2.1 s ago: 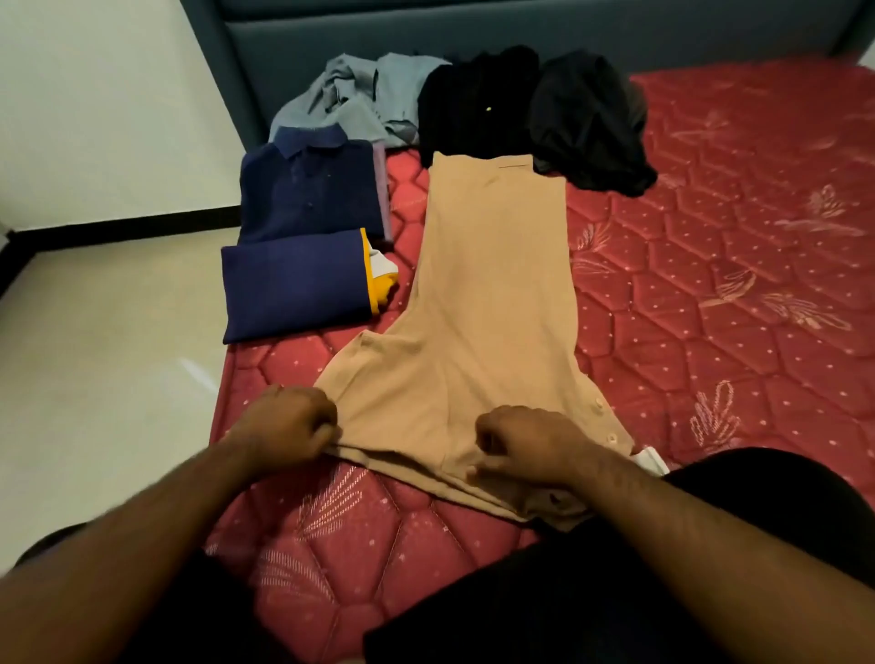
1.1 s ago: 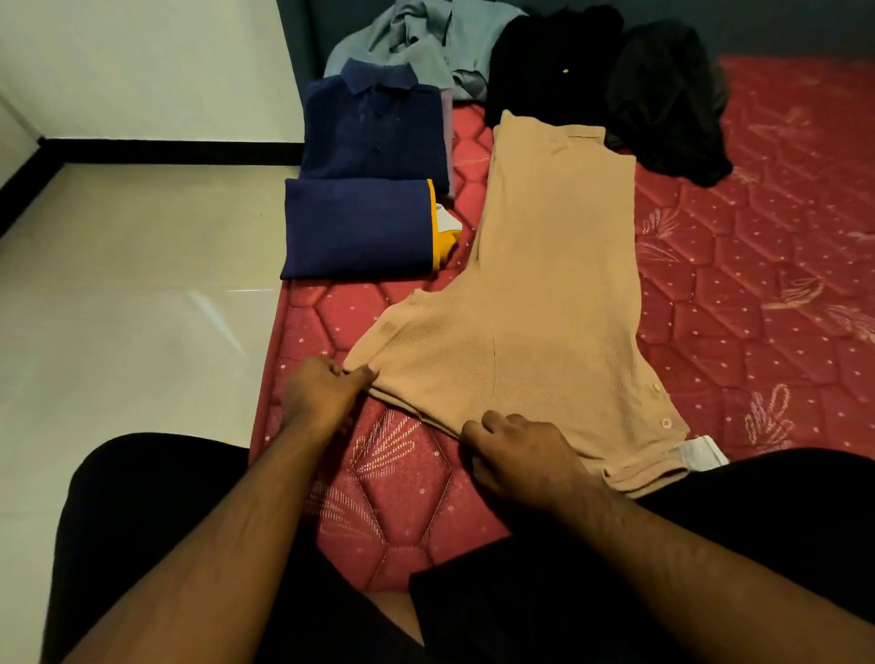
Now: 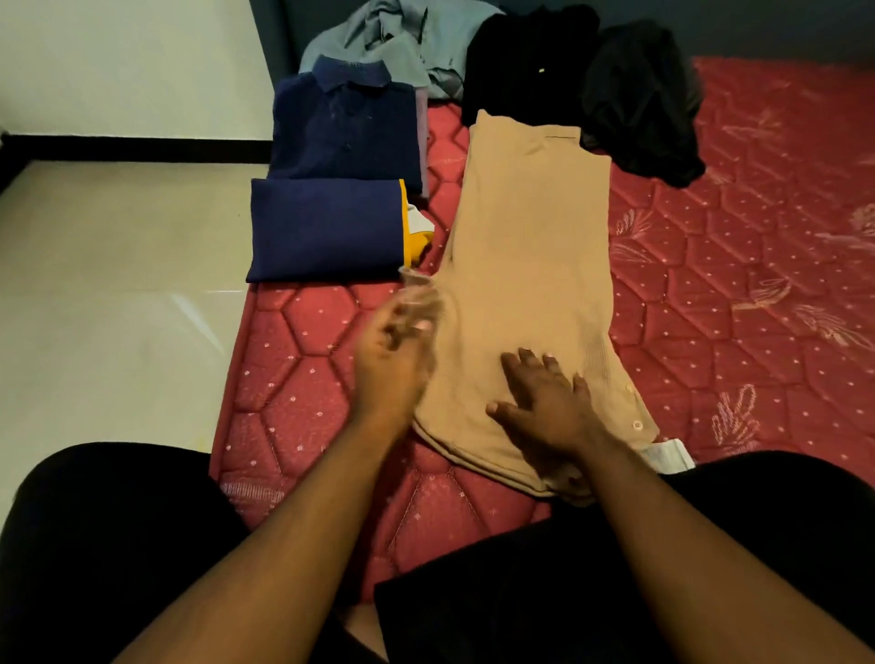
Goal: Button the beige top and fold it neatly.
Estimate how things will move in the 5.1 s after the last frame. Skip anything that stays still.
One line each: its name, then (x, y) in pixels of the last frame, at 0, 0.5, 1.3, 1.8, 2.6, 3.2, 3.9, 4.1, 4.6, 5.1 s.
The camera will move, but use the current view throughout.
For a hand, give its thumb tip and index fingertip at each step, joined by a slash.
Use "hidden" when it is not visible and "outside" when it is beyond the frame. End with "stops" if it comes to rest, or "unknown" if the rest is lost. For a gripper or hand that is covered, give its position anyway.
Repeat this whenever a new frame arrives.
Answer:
beige top: (526, 308) (539, 303) (537, 308) (534, 313) (506, 288) (506, 278) (492, 399) (479, 400) (448, 356) (346, 226)
left hand: (419, 323)/(416, 289) (496, 413)/(487, 365) (413, 431)/(480, 398) (455, 396)/(478, 404) (473, 204)/(458, 190) (420, 339)/(437, 326) (401, 284)/(381, 256) (435, 360)/(398, 352) (391, 328)/(385, 322) (275, 208)/(233, 150)
right hand: (491, 400)/(510, 343) (501, 374)/(529, 343) (639, 457)/(573, 402) (609, 426)/(602, 440) (599, 222)/(612, 211) (560, 357)/(535, 328) (595, 323)/(602, 310) (554, 387)/(568, 395) (515, 339)/(523, 313) (403, 189)/(431, 154)

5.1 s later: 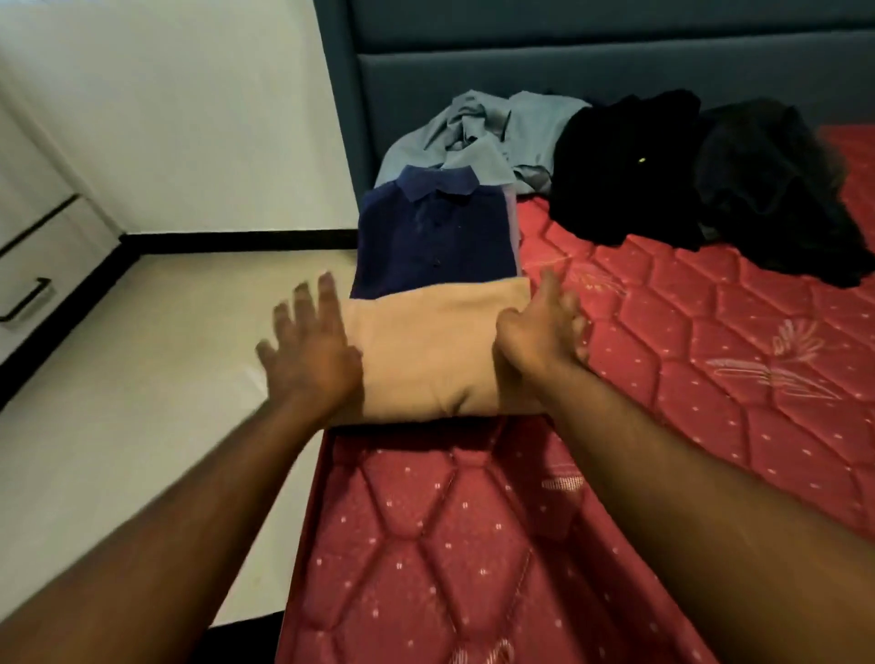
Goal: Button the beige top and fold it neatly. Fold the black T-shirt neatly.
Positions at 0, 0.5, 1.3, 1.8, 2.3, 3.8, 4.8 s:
beige top: (435, 350) (453, 355) (420, 372) stops
black printed T-shirt: (626, 168) (626, 168) (629, 172) (740, 288) (704, 504) (751, 433) (753, 546)
left hand: (360, 345)/(319, 283) (451, 320)/(410, 272) (594, 274)/(580, 248) (658, 382)/(693, 338) outside/(625, 641) (729, 202)/(749, 164) (602, 651)/(606, 593)
right hand: (512, 319)/(544, 275) (477, 322)/(483, 286) (615, 238)/(606, 228) (691, 470)/(684, 468) (718, 600)/(714, 512) outside outside

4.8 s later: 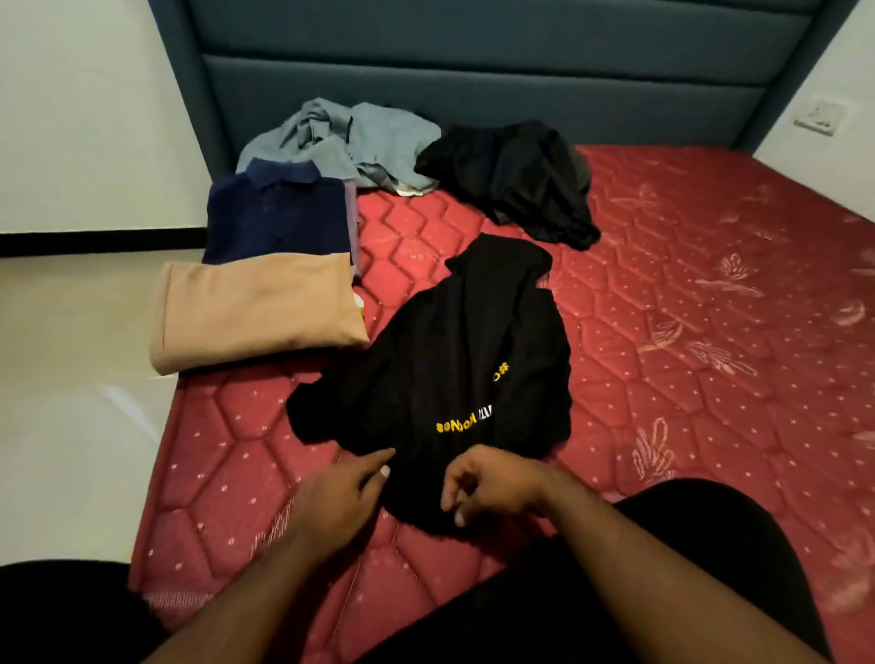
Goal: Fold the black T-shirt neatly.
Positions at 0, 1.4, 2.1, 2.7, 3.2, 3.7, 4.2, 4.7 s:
black printed T-shirt: (458, 376) (462, 391) (432, 396) (432, 403) (437, 408) (440, 410) (401, 410) (377, 396)
left hand: (383, 464)/(394, 439) (288, 446)/(277, 452) (242, 434)/(233, 427) (262, 454)/(262, 449) (266, 458)/(251, 462) (269, 477)/(243, 469) (282, 484)/(238, 456) (326, 450)/(314, 415)
right hand: (461, 521)/(447, 508) (599, 424)/(603, 426) (542, 412)/(539, 422) (561, 421)/(568, 422) (556, 414)/(556, 422) (585, 445)/(577, 450) (419, 390)/(420, 386) (348, 439)/(345, 427)

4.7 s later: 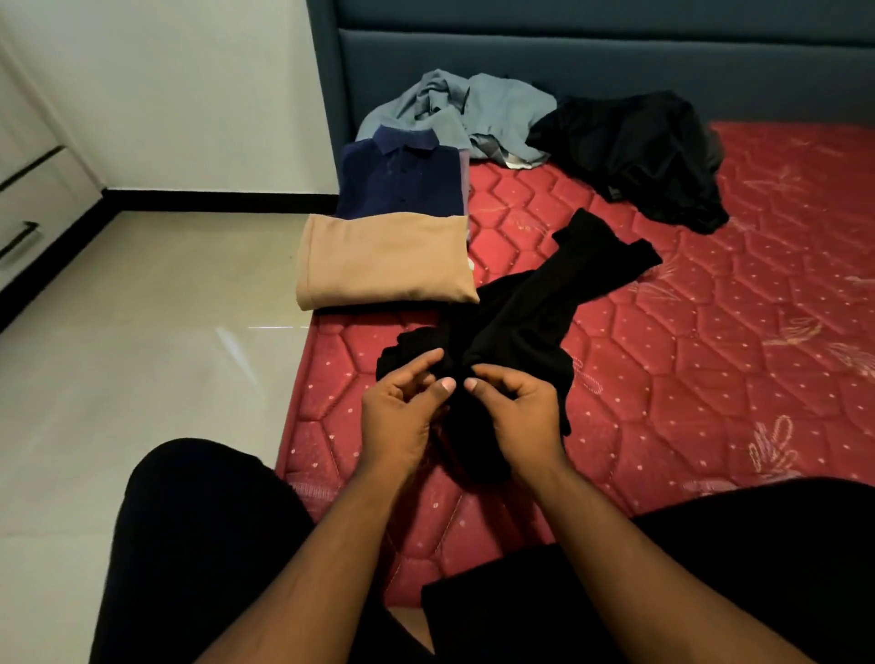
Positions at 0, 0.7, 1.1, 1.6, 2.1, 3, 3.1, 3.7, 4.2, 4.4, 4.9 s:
black printed T-shirt: (499, 342) (528, 369) (531, 324) (583, 302) outside outside outside outside outside outside outside
left hand: (448, 385)/(441, 352) (516, 335)/(553, 319) (533, 258)/(536, 249) (548, 218)/(569, 212) outside unknown
right hand: (467, 379)/(469, 366) (531, 367)/(537, 332) (545, 385)/(577, 372) (687, 367)/(680, 347) unknown

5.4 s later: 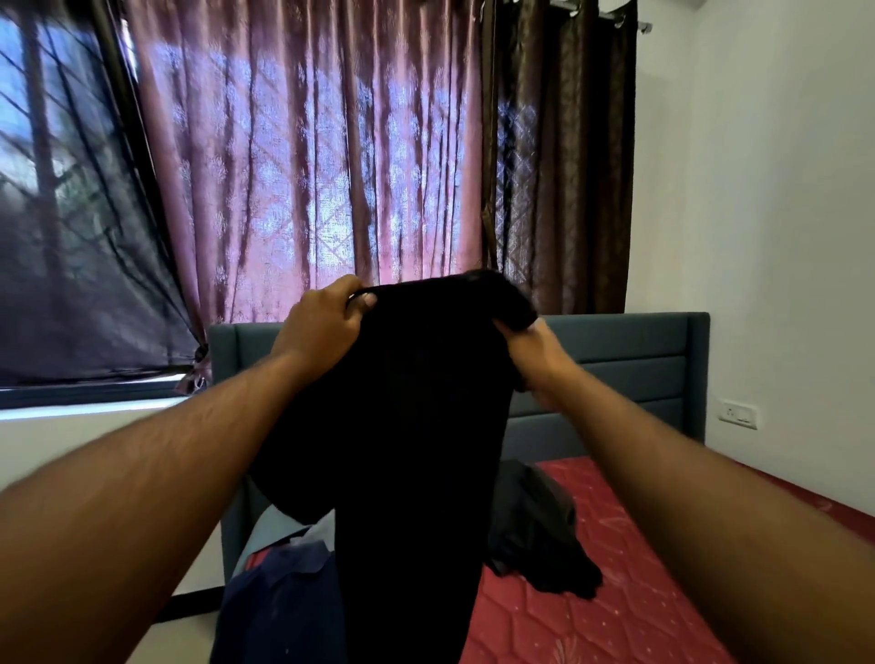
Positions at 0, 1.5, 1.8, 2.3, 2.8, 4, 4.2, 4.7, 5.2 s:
black printed T-shirt: (410, 438) (479, 447) (472, 377) outside outside outside outside outside outside
left hand: (367, 293)/(361, 298) (388, 395)/(377, 392) (393, 319)/(398, 319) outside outside outside outside outside outside
right hand: (489, 319)/(491, 337) (556, 372)/(549, 374) (549, 301)/(540, 309) outside outside outside outside outside outside

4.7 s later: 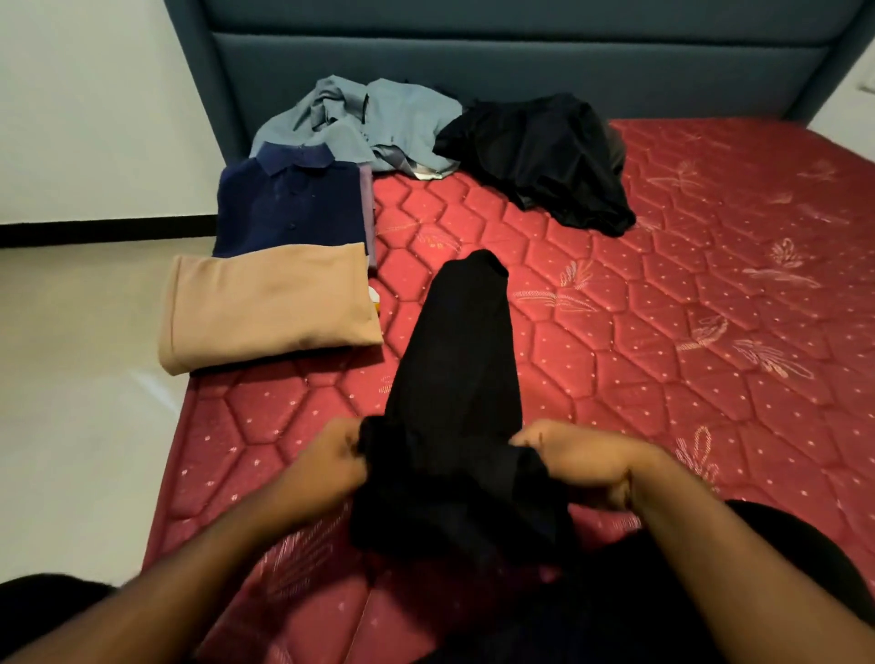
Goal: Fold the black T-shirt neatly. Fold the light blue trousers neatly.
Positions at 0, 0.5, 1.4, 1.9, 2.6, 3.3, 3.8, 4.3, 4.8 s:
black printed T-shirt: (458, 424) (457, 342) (420, 467) (421, 459) (266, 317) (226, 266) hidden hidden hidden
light blue trousers: (362, 126) (362, 126) (362, 126) (362, 126) (362, 126) (362, 126) (362, 126) (395, 125) (608, 154)
left hand: (411, 464)/(409, 477) (459, 422)/(445, 357) (347, 392)/(344, 364) (408, 414)/(378, 407) (251, 287)/(244, 258) (418, 221)/(408, 169) (426, 183)/(407, 144) (423, 157)/(401, 144) (643, 211)/(634, 210)
right hand: (497, 496)/(491, 495) (473, 432)/(468, 374) (494, 370)/(508, 396) (444, 418)/(446, 401) (268, 287)/(266, 258) (457, 251)/(455, 227) (491, 197)/(487, 180) (488, 183)/(490, 166) (673, 226)/(677, 217)

